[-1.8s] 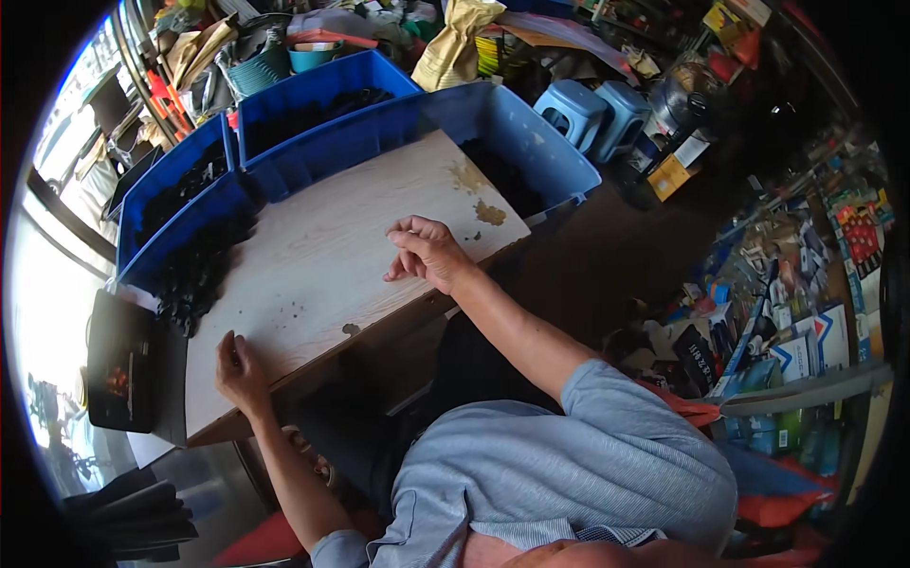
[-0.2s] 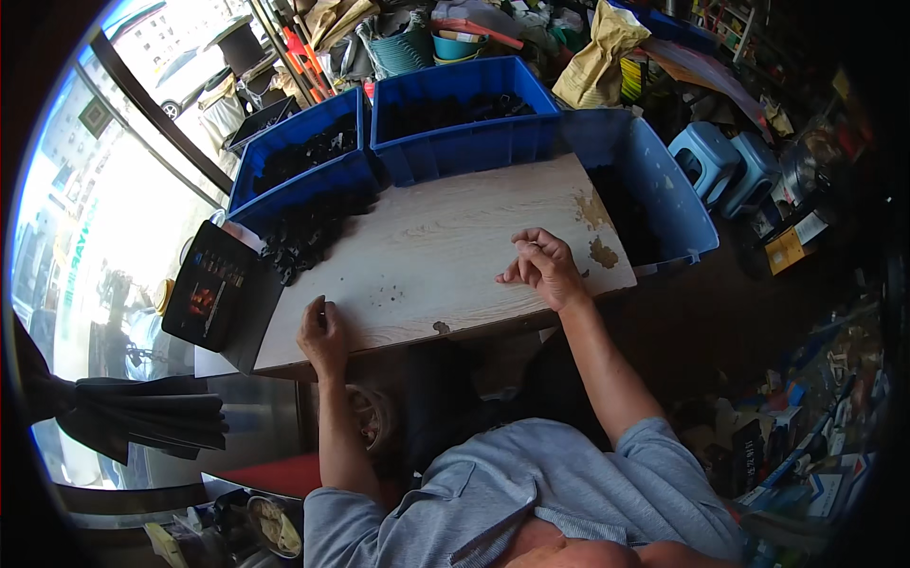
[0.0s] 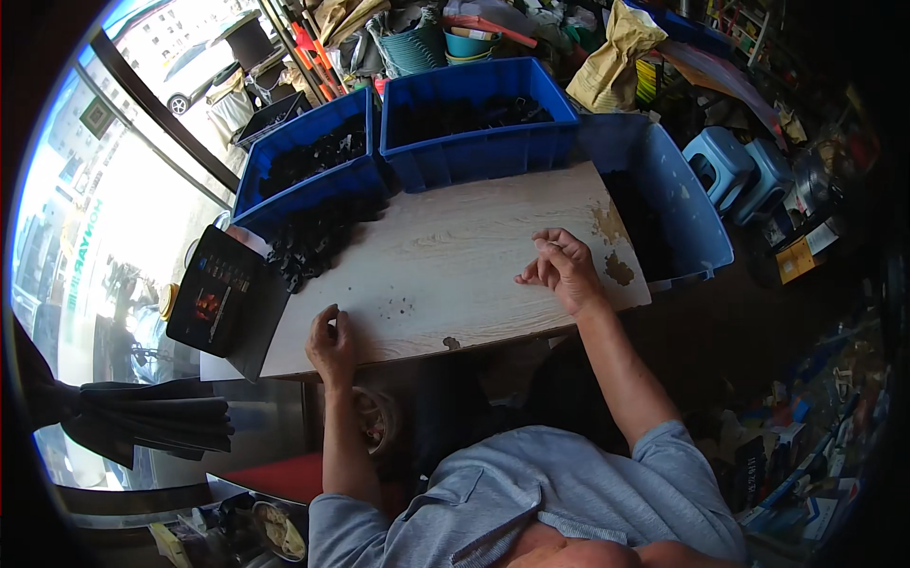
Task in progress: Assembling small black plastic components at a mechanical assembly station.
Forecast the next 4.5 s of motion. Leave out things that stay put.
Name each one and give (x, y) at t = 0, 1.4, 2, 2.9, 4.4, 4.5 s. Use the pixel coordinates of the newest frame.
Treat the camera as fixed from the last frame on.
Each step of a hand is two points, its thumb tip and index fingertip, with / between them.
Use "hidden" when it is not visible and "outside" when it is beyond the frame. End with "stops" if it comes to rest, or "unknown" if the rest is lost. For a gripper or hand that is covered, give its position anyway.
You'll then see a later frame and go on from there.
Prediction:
first handful of black plastic parts: hidden hidden hidden (465, 122) (488, 198) (489, 199)
left hand: (339, 317)/(334, 309) (465, 134)/(449, 109) (478, 140)/(461, 114) (466, 131)/(468, 116) (491, 222)/(504, 202) (492, 222)/(503, 202)
right hand: (540, 242)/(535, 238) (585, 155)/(583, 159) (584, 154)/(582, 157) (580, 153)/(581, 156) stops

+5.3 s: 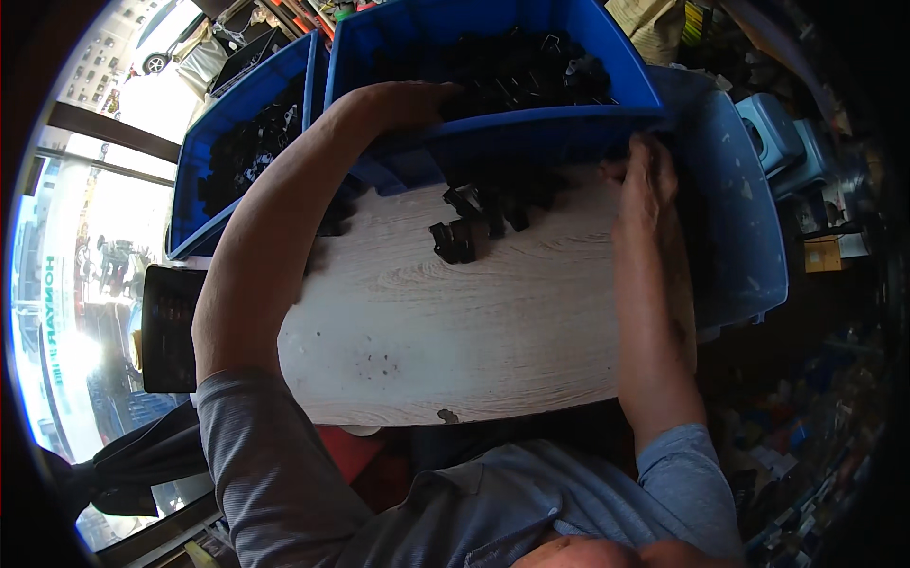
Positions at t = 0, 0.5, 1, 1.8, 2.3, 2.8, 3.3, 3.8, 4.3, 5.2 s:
second handful of black plastic parts: hidden hidden hidden (476, 99) (452, 70) (425, 50) (490, 207) (490, 203) (494, 208) (501, 218)
left hand: (448, 125)/(460, 82) (468, 130)/(487, 79) (474, 133)/(490, 85) (474, 125)/(491, 87) (469, 99)/(481, 53) (456, 87)/(454, 22) (501, 250)/(524, 188) (510, 251)/(530, 238) (519, 215)/(532, 177) (523, 116)/(547, 71)

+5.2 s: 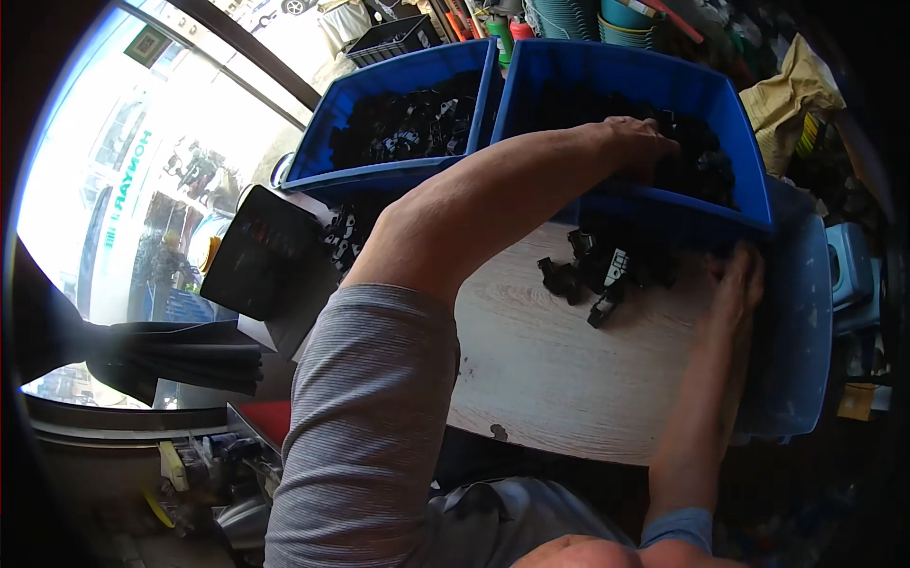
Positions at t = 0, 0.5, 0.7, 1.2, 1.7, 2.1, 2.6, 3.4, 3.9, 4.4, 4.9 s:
third handful of black plastic parts: hidden hidden hidden (648, 103) (605, 212) (600, 252) (582, 281) (582, 281) hidden hidden hidden
left hand: (647, 186)/(676, 151) (638, 170)/(665, 145) (638, 156)/(661, 129) (645, 131)/(654, 93) (603, 246)/(648, 213) (599, 284)/(635, 241) (639, 174)/(649, 138) (690, 209)/(711, 157) (689, 210)/(698, 179) (690, 202)/(691, 193) (681, 204)/(699, 172)

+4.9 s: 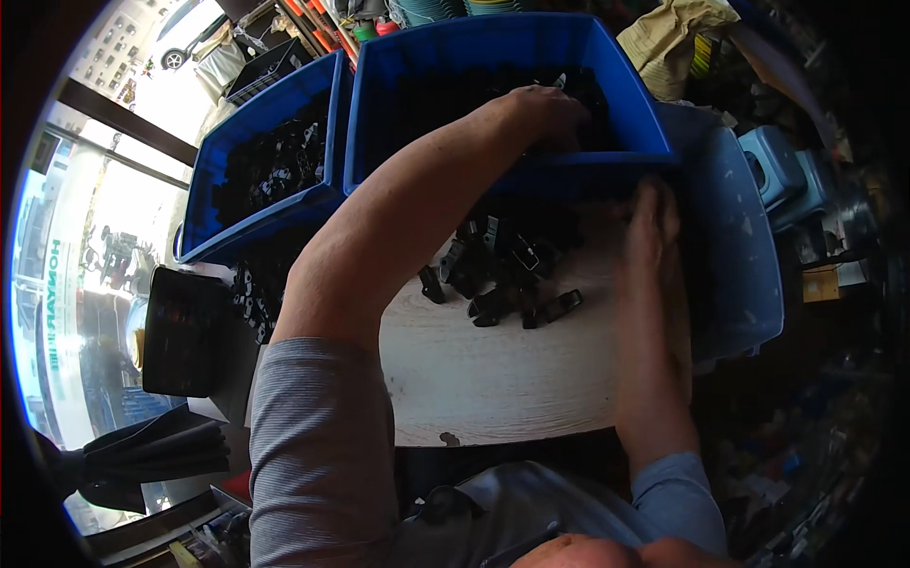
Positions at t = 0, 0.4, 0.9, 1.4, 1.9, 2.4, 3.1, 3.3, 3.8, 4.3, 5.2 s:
fourth handful of black plastic parts: hidden hidden hidden hidden hidden hidden (526, 85) (514, 66) (496, 148) (501, 233) (475, 259)
left hand: (572, 158)/(585, 120) (563, 122)/(571, 80) (510, 100)/(518, 84) (475, 158)/(486, 105) (506, 157)/(518, 104) (515, 154)/(529, 109) (512, 112)/(525, 79) (505, 82)/(516, 50) (486, 157)/(508, 109) (511, 277)/(535, 231) (381, 336)/(377, 314)

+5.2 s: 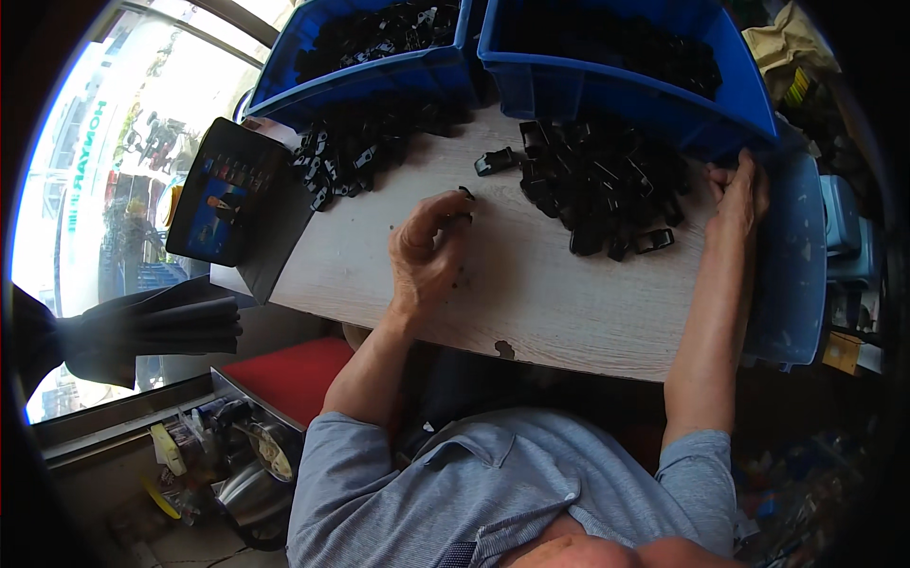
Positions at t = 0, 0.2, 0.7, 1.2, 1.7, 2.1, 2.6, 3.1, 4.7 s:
black rectangular plastic housing: (464, 202) (458, 210) (433, 207) (399, 215) (399, 215) (399, 215) (467, 188) (500, 239) (500, 239)
small black plastic lever: hidden hidden hidden hidden (422, 197) (422, 200) (421, 203) (420, 206) (463, 206)
left hand: (462, 223)/(467, 196) (459, 232)/(469, 204) (466, 228)/(482, 202) (399, 166)/(404, 147) (426, 207)/(423, 182) (433, 197)/(434, 164) (477, 192)/(500, 177) (480, 246)/(475, 225) (451, 215)/(453, 190)
right hand: (742, 149)/(739, 151) (743, 147)/(739, 148) (743, 145)/(739, 146) (741, 145)/(737, 144) (740, 143)/(737, 142) (740, 143)/(738, 143) (741, 144)/(738, 143) (741, 143)/(737, 141) (531, 253)/(551, 207)

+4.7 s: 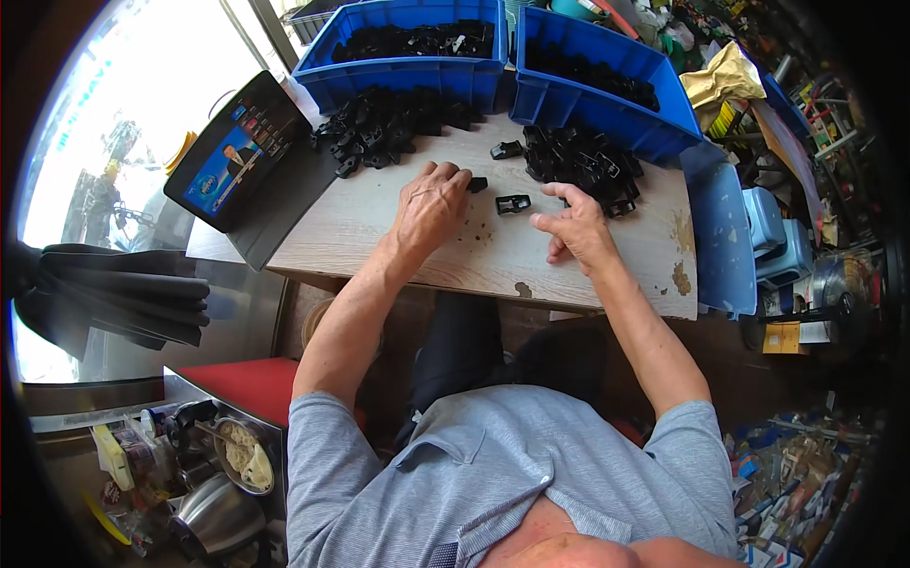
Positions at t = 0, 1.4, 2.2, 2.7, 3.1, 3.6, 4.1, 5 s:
black rectangular plastic housing: (513, 204) (534, 207) (525, 207) (522, 203) (593, 209) hidden hidden hidden
small black plastic lever: (476, 185) (516, 207) (505, 204) (514, 201) (584, 206) hidden hidden hidden
small black plastic lever: hidden hidden hidden hidden (446, 172) (462, 179) (458, 166) (493, 207)
black rectangular plastic housing: hidden hidden hidden hidden hidden (619, 206) (621, 206) (580, 231)
left hand: (463, 194)/(467, 173) (499, 210)/(522, 198) (497, 221)/(510, 200) (402, 140)/(407, 127) (447, 188)/(458, 172) (459, 188)/(456, 174) (460, 171)/(457, 156) (486, 217)/(486, 206)
right hand: (536, 217)/(543, 190) (518, 220)/(522, 207) (519, 222)/(517, 205) (519, 217)/(530, 205) (595, 216)/(596, 210) (647, 221)/(650, 220) (617, 214)/(626, 197) (578, 241)/(589, 234)

